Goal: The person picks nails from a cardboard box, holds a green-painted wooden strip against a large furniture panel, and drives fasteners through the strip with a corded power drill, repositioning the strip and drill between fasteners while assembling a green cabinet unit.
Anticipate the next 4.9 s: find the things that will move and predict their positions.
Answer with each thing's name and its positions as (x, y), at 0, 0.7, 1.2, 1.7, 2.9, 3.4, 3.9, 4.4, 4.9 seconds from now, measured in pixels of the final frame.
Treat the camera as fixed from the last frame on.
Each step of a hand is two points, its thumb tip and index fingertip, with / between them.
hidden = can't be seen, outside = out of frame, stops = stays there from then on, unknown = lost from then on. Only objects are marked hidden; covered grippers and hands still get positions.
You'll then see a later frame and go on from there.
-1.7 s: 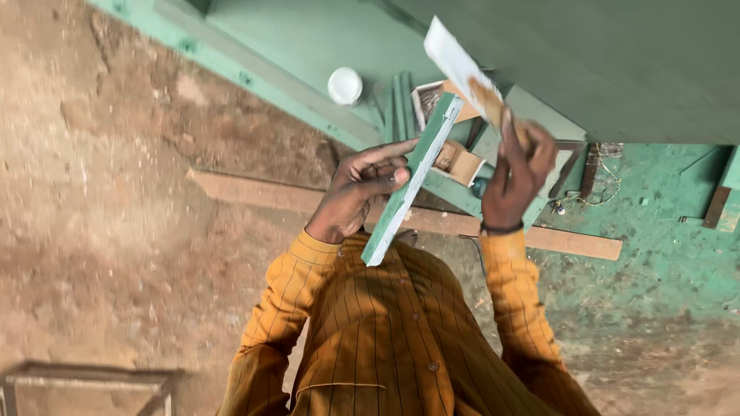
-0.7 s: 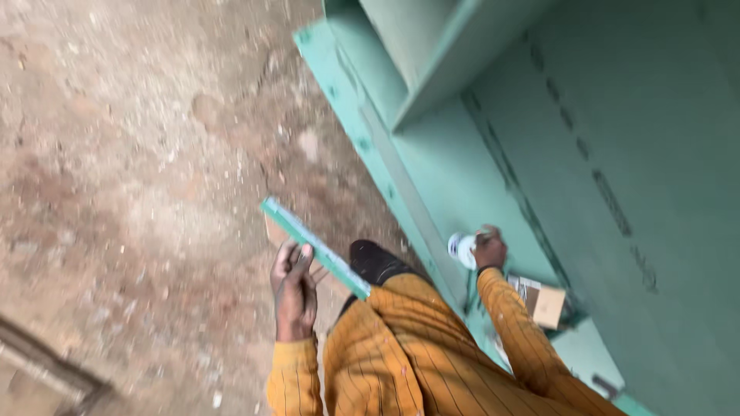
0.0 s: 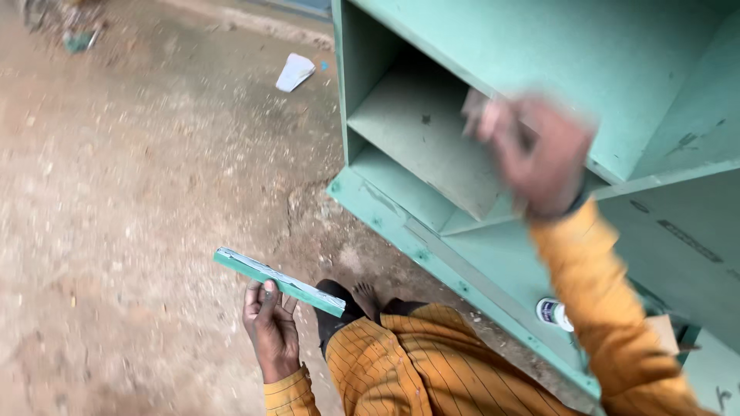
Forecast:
green wooden strip: (280, 282) (189, 214) (175, 228) (228, 235) outside outside outside outside outside
metal chuck key: hidden hidden hidden (567, 34) outside outside (706, 410) (731, 406) (731, 406)
left hand: (270, 285)/(264, 276) (176, 211)/(178, 202) (185, 222)/(189, 215) (222, 227)/(226, 217) outside outside outside outside outside
right hand: (495, 112)/(493, 119) outside outside outside outside outside outside outside outside

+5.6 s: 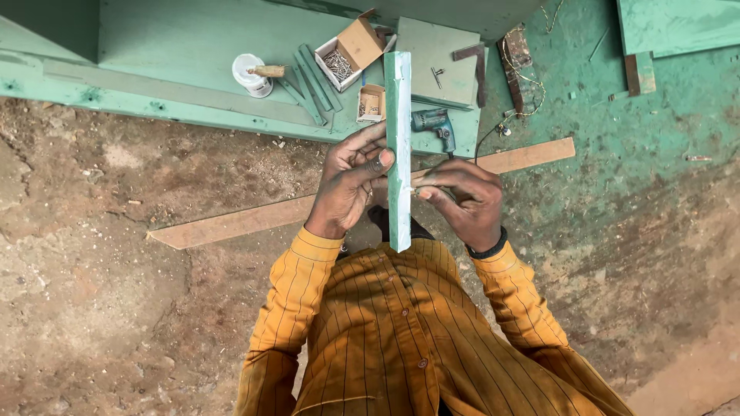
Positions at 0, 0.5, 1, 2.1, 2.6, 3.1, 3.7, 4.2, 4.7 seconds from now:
green wooden strip: (399, 151) (433, 102) (382, 113) (372, 157) (374, 118) (371, 57) (382, 52) (359, 96) (348, 175)
steel drill bit: (414, 190) (457, 136) (463, 69) hidden (424, 68) (409, 73) (419, 87) (468, 102) (418, 126)
left hand: (389, 156)/(393, 121) (425, 106)/(424, 77) (377, 112)/(368, 99) (365, 152)/(354, 145) (368, 115)/(356, 105) (364, 56)/(353, 34) (372, 53)/(368, 27) (349, 96)/(347, 82) (342, 171)/(340, 166)
right hand: (424, 191)/(429, 178) (452, 147)/(463, 135) (459, 69)/(461, 64) (404, 58)/(410, 58) (425, 70)/(422, 68) (419, 79)/(412, 73) (425, 96)/(423, 81) (461, 103)/(463, 97) (414, 127)/(411, 123)

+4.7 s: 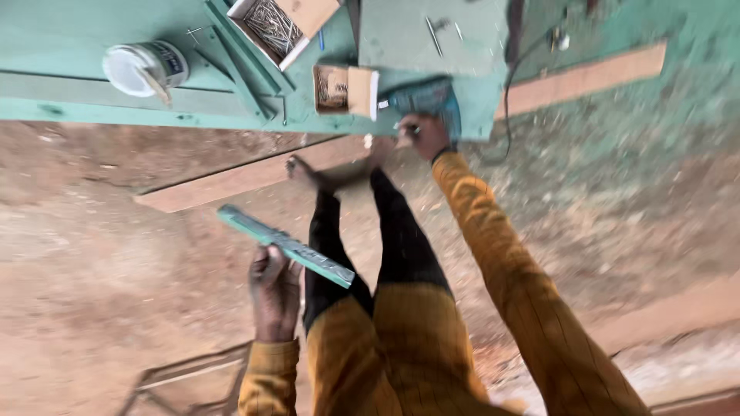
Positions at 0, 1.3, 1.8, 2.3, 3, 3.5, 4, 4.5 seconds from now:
green wooden strip: (287, 246) (331, 230) (330, 227) (334, 226) (349, 223) (362, 232) (344, 277) (329, 278)
teal corded power drill: (424, 98) (424, 98) (424, 98) (424, 98) (433, 104) (432, 102) (441, 194) outside
steel drill bit: (400, 127) (370, 112) (369, 111) (369, 113) hidden hidden hidden outside
left hand: (276, 248)/(277, 230) (329, 232)/(330, 227) (329, 229)/(327, 227) (333, 229)/(331, 225) (346, 224)/(345, 221) (358, 236)/(355, 227) (340, 281)/(334, 272) (317, 285)/(313, 264)
right hand: (395, 124)/(392, 118) (382, 108)/(384, 106) (383, 109)/(386, 105) (396, 109)/(398, 101) (444, 137)/(465, 115) (443, 138)/(448, 115) (459, 224)/(449, 212) (618, 414)/(598, 383)

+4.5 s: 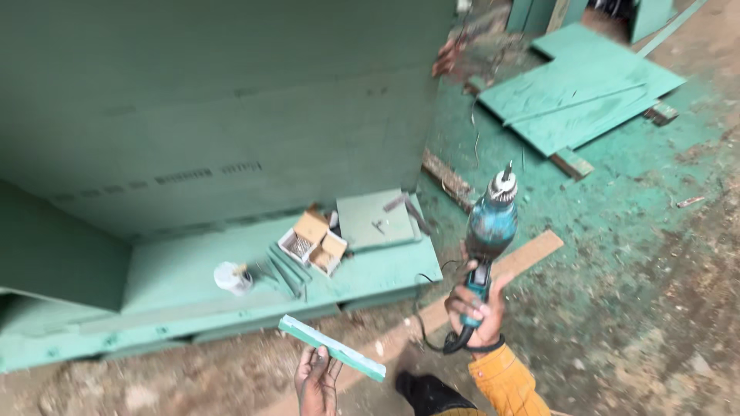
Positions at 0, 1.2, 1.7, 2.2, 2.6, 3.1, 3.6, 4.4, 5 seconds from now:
green wooden strip: (332, 348) (337, 306) hidden hidden hidden hidden hidden (352, 274) (352, 274)
teal corded power drill: (490, 229) (576, 274) (466, 327) (456, 364) (450, 369) (464, 385) (448, 364) (438, 308) (447, 288)
steel drill bit: (509, 169) hidden (448, 325) (434, 364) (429, 372) (440, 390) (421, 368) (402, 311) (401, 283)
left hand: (322, 349)/(319, 338) (334, 314)/(320, 308) unknown
right hand: (505, 275)/(467, 254) (637, 353)/(593, 309) (503, 358)/(489, 356) (479, 394)/(468, 391) (472, 399)/(464, 398) (479, 409)/(480, 405) (472, 399)/(464, 390) (467, 350)/(454, 338) (467, 335)/(459, 311)

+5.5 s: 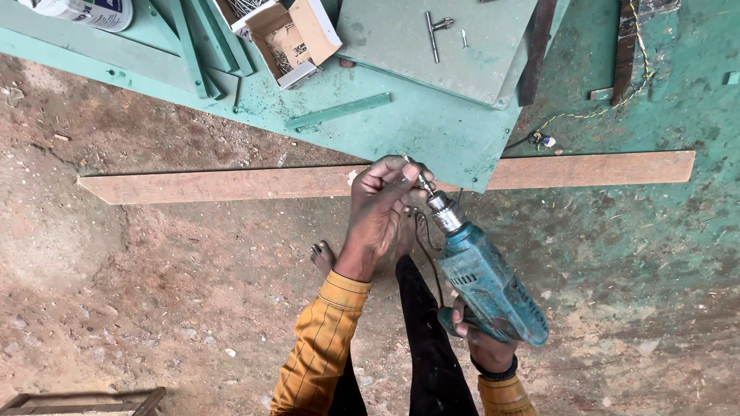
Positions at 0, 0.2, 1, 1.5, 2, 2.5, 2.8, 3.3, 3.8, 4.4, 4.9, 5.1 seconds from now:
green wooden strip: (339, 111) (339, 111) (336, 112) (315, 193) (391, 103) hidden hidden hidden hidden hidden hidden hidden
teal corded power drill: (490, 284) (495, 282) (538, 309) (553, 371) outside hidden hidden hidden hidden hidden hidden hidden
steel drill bit: (419, 174) (425, 177) (490, 196) (503, 214) hidden hidden hidden hidden hidden hidden hidden hidden
left hand: (410, 172)/(413, 164) (419, 183)/(419, 168) (322, 99)/(327, 111) (287, 187)/(277, 164) (313, 115)/(321, 38) unknown
right hand: (463, 328)/(479, 280) (471, 330)/(479, 277) (509, 359)/(515, 302) outside/(532, 354) outside unknown

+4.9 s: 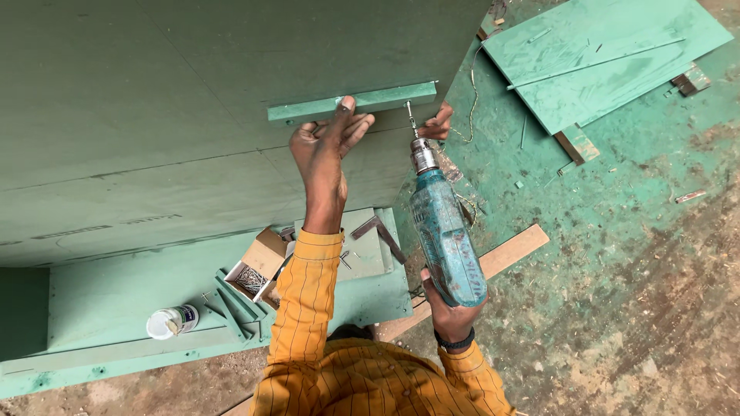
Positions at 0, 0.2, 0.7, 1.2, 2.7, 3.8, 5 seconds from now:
left hand: (347, 104)/(345, 106) (345, 105)/(342, 113) (346, 104)/(338, 117) (344, 105)/(336, 118) (342, 105)/(331, 122) stops
right hand: (426, 276)/(439, 261) (425, 280)/(440, 261) (428, 280)/(444, 262) (424, 283)/(438, 265) (418, 286)/(440, 257) (417, 291)/(448, 258) (418, 280)/(458, 245)

